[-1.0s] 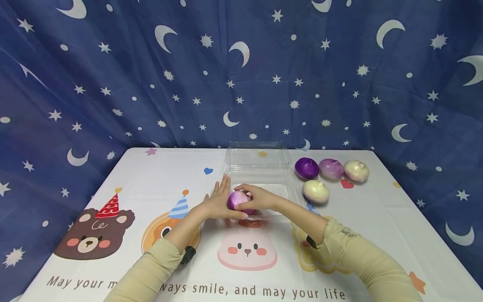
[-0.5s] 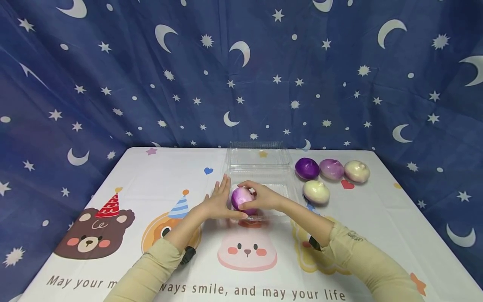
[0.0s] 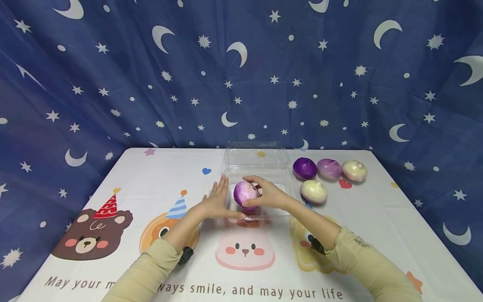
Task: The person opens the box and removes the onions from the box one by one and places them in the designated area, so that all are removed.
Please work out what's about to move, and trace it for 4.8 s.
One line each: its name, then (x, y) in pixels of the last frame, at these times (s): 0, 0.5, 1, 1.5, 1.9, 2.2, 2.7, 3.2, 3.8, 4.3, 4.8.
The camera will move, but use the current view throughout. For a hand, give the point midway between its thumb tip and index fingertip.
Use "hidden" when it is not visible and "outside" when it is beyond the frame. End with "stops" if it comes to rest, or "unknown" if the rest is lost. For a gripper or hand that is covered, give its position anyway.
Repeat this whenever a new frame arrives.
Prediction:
purple and white onion: (246, 194) (254, 185) (263, 181) (272, 179) (283, 179) (294, 181) (307, 175) (313, 178) (319, 176) (327, 176) (333, 178)
right hand: (243, 191) (251, 181) (259, 176) (267, 175) (280, 176) (293, 176) (306, 173) (309, 176) (316, 174) (327, 174) (333, 176)

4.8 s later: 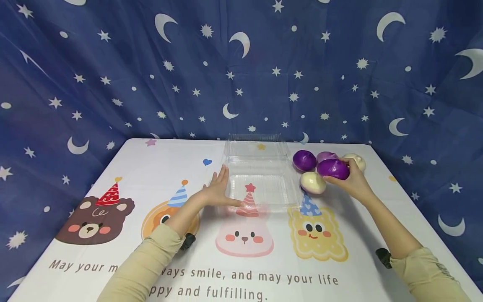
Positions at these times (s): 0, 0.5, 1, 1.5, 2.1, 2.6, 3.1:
purple and white onion: (333, 170) (336, 172) (339, 175) (338, 178) stops
right hand: (332, 168) (336, 171) (338, 174) (336, 178) (333, 180) stops

